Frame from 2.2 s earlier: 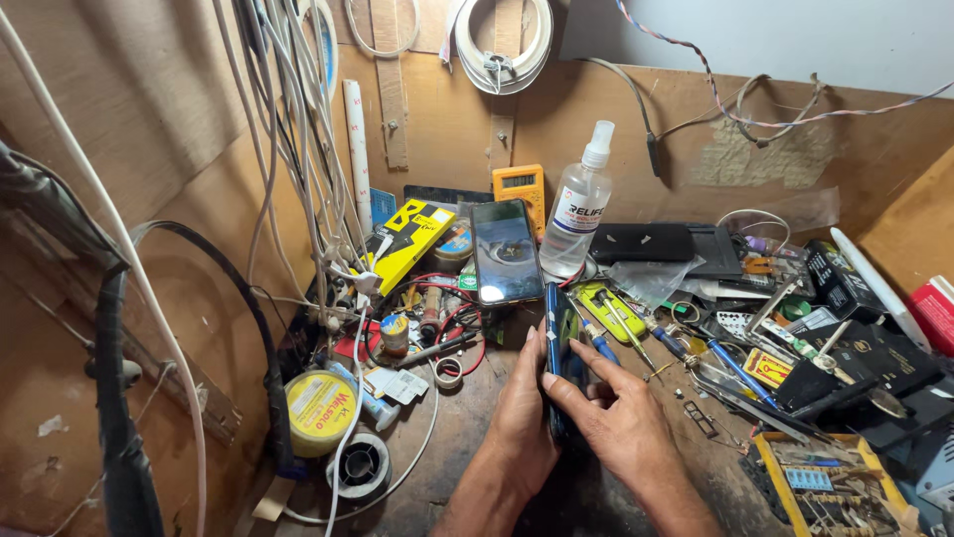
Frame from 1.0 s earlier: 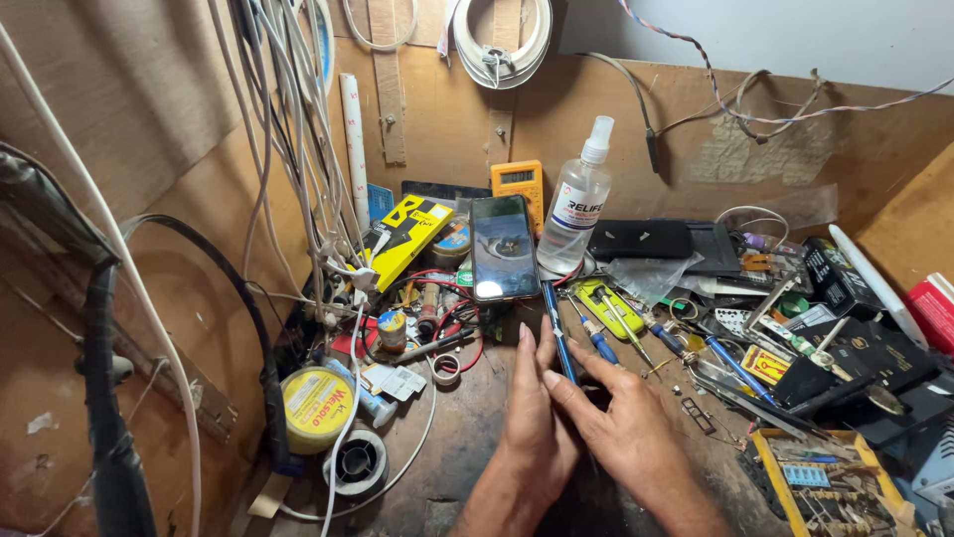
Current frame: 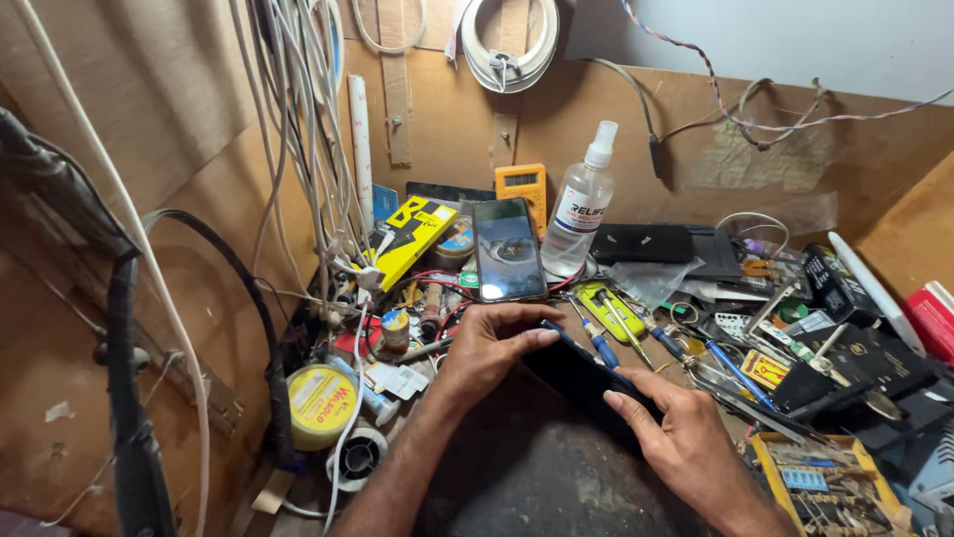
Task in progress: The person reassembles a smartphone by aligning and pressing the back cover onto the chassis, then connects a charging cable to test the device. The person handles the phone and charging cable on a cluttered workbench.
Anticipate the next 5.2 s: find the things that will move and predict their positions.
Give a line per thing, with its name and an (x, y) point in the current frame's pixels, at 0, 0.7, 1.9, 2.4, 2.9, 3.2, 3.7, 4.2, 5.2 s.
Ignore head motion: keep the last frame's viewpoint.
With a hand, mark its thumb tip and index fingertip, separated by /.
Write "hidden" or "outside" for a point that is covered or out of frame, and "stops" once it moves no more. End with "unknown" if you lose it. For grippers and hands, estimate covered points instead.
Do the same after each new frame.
blue-edged black smartphone: (590, 385) (587, 390) (581, 390) (590, 385) (616, 389) (612, 395) (596, 387) (567, 396) (577, 391)
left hand: (553, 337)/(559, 319) (539, 355)/(544, 334) (550, 359)/(552, 347) (564, 384)/(561, 349) (593, 376)/(593, 350) (589, 378)/(591, 355) (536, 366)/(535, 350) (546, 389)/(544, 369) (526, 379)/(524, 361)
right hand: (611, 398)/(614, 374) (610, 400)/(612, 381) (598, 386)/(609, 371) (596, 386)/(608, 364) (616, 366)/(608, 341) (609, 361)/(602, 344) (622, 392)/(624, 367) (595, 397)/(597, 376) (646, 394)/(637, 373)

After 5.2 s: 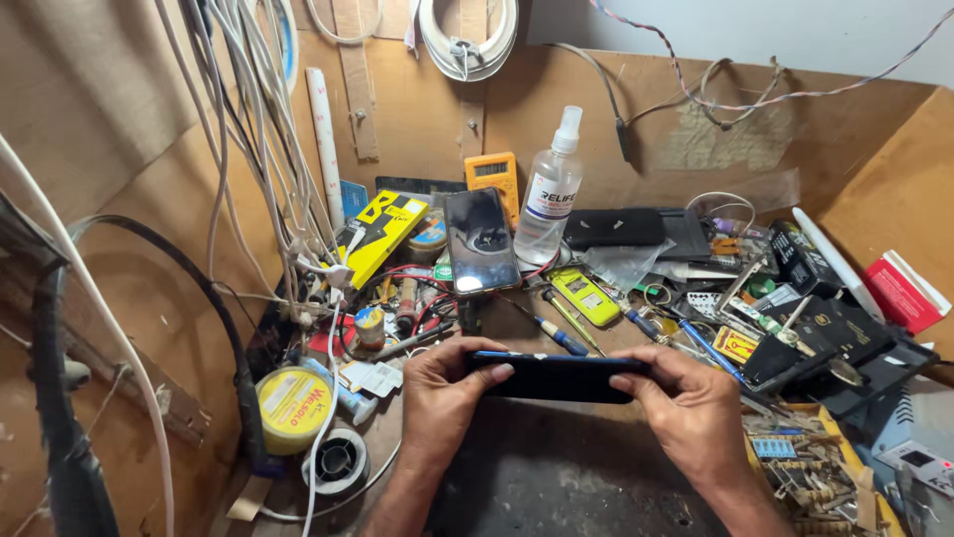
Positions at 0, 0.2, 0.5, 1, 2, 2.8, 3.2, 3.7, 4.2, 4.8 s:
blue-edged black smartphone: (558, 377) (552, 364) (566, 346) (568, 355) (523, 374) (545, 384) (531, 377) (517, 369) (554, 387) (557, 386)
left hand: (507, 369)/(504, 351) (496, 364)/(489, 346) (511, 354)/(506, 335) (573, 324)/(573, 284) (503, 324)/(517, 319) (494, 320)/(506, 314) (492, 320)/(504, 314) (500, 322)/(511, 312) (497, 319)/(508, 310) (482, 319)/(494, 309)
right hand: (624, 376)/(615, 356) (611, 364)/(613, 343) (621, 335)/(613, 312) (606, 327)/(596, 297) (530, 363)/(547, 358) (584, 401)/(593, 381) (557, 380)/(569, 386) (517, 354)/(542, 360) (608, 416)/(614, 393) (614, 425)/(616, 405)

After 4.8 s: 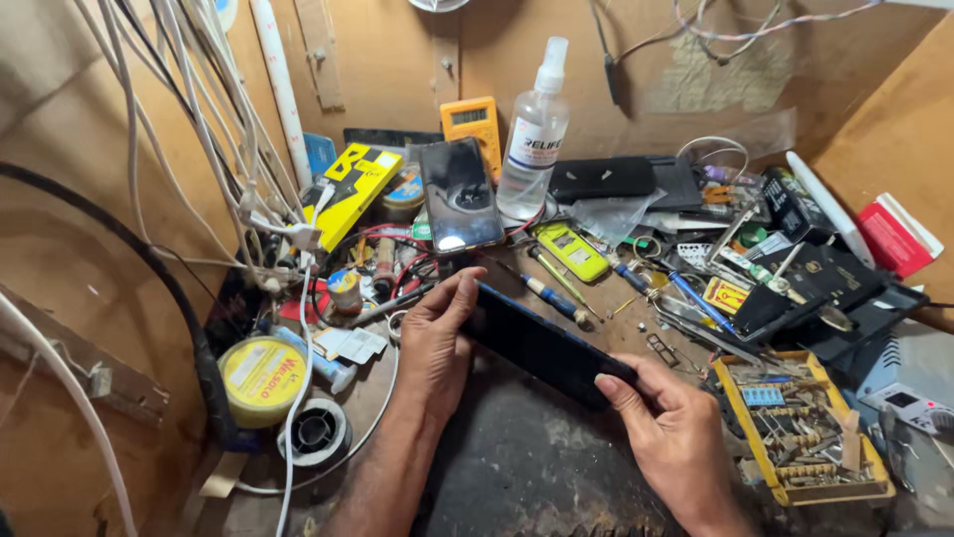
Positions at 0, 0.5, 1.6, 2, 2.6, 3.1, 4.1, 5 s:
blue-edged black smartphone: (544, 346) (550, 307) (524, 301) (526, 308) (538, 315) (540, 316) (535, 312) (477, 278)
white charging cable: (304, 388) (304, 388) (304, 388) (304, 388) (304, 388) (304, 388) (304, 388) (295, 425)
left hand: (466, 281)/(478, 270) (553, 313)/(547, 294) (488, 276)/(510, 265) (473, 285)/(493, 266) (483, 277)/(505, 258) (481, 274)/(511, 261) (472, 276)/(503, 263) (321, 224)/(468, 161)
right hand: (603, 382)/(604, 363) (580, 234)/(574, 235) (566, 309)/(564, 278) (565, 316)/(564, 283) (583, 312)/(577, 286) (560, 357)/(563, 290) (607, 307)/(579, 297) (387, 327)/(363, 328)

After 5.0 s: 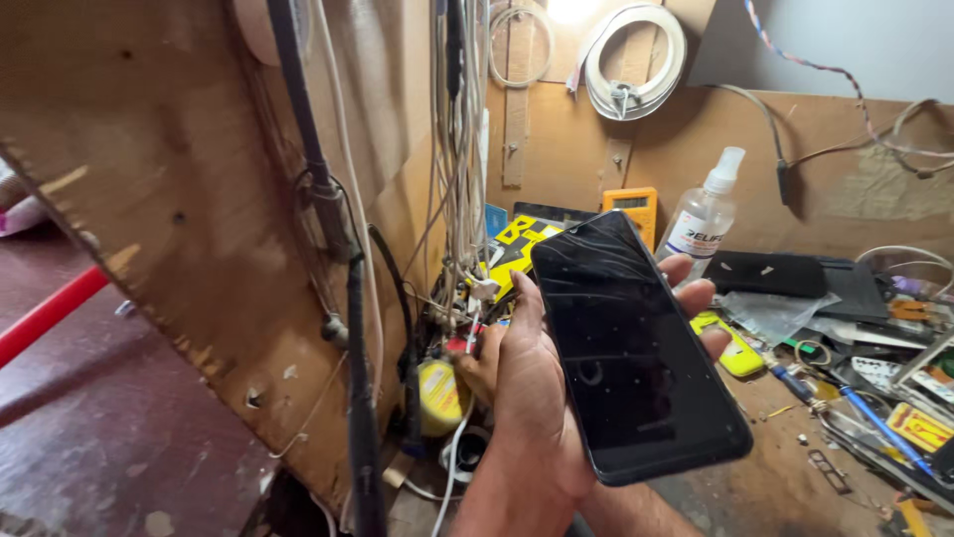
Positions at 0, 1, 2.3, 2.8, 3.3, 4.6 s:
blue-edged black smartphone: (638, 346) (565, 343) (576, 324) (578, 324) (571, 328) (564, 319)
white charging cable: (455, 440) hidden (702, 484) (681, 500) (665, 476) (659, 492)
left hand: (512, 278)/(643, 244) (485, 266)/(593, 270) (536, 280)/(578, 276) (535, 282)/(573, 278) (528, 287)/(564, 282) (531, 272)/(567, 263)
right hand: (523, 375)/(499, 371) (597, 311)/(566, 299) (696, 368)/(665, 379) (660, 375)/(635, 386) (652, 375)/(649, 362) (639, 383)/(634, 375)

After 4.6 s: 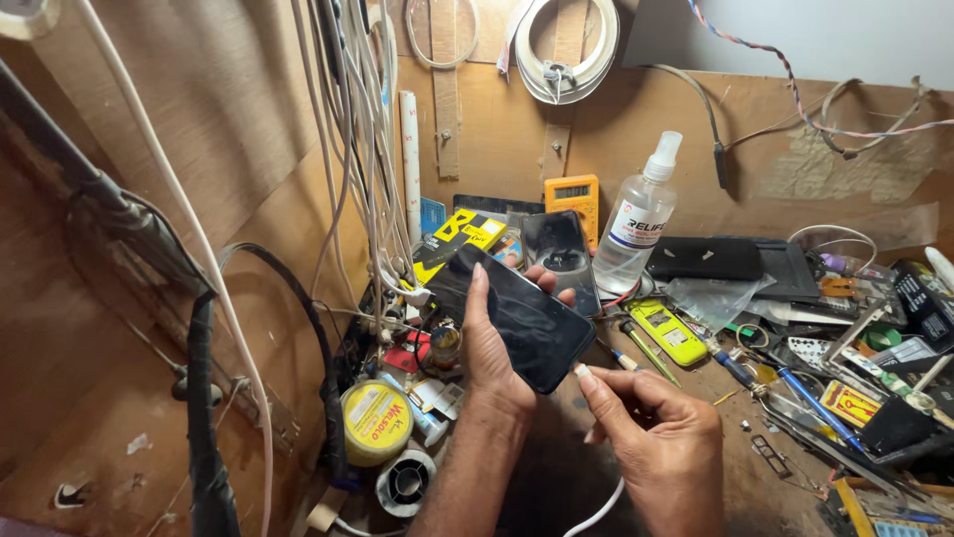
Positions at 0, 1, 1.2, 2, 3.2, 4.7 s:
blue-edged black smartphone: (511, 318) (567, 351) (568, 354) (569, 359) (568, 367) (572, 354)
white charging cable: (608, 504) (605, 471) (603, 474) (598, 480) (599, 489) (607, 460)
left hand: (474, 271)/(512, 258) (492, 301)/(594, 301) (495, 304)/(597, 305) (502, 307)/(601, 312) (517, 300)/(602, 336) (501, 288)/(600, 306)
right hand: (588, 382)/(583, 373) (673, 389)/(638, 394) (671, 393)/(637, 399) (668, 396)/(635, 401) (668, 398)/(635, 408) (604, 449)/(590, 459)

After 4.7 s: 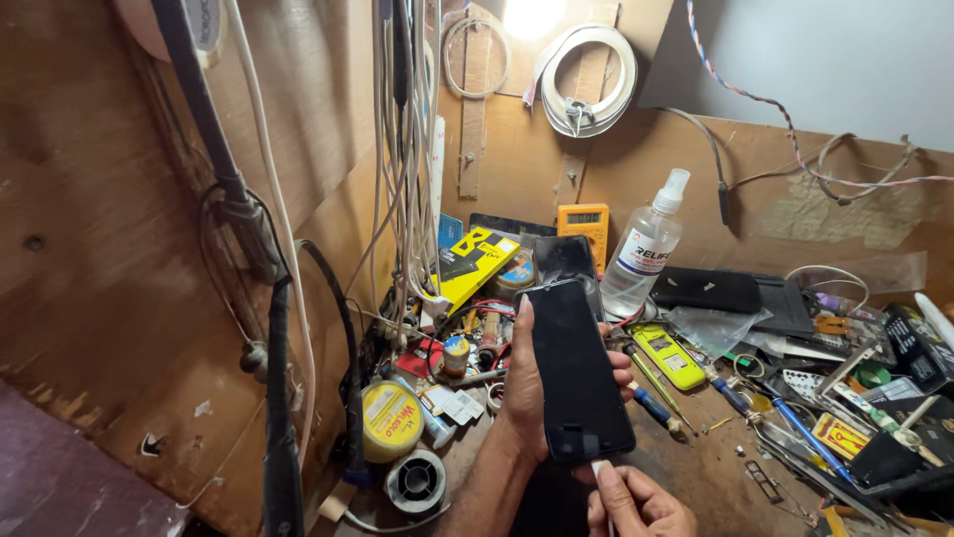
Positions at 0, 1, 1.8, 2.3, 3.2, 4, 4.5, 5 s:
blue-edged black smartphone: (575, 370) (561, 331) (550, 358) (558, 363) (546, 357) (530, 320) (550, 330) (538, 334)
white charging cable: (602, 480) (613, 477) (608, 449) (606, 452) (602, 443) (591, 528) outside (594, 523)
left hand: (511, 303)/(605, 326) (498, 265)/(601, 311) (473, 303)/(567, 311) (491, 301)/(572, 324) (477, 301)/(560, 310) (483, 260)/(554, 272) (502, 272)/(570, 285) (477, 293)/(542, 289)
right hand: (600, 468)/(586, 478) (616, 482)/(602, 482) (609, 461)/(611, 452) (608, 465)/(611, 454) (602, 451)/(605, 436) (585, 405)/(587, 391) (585, 405)/(589, 394) (603, 394)/(613, 380)

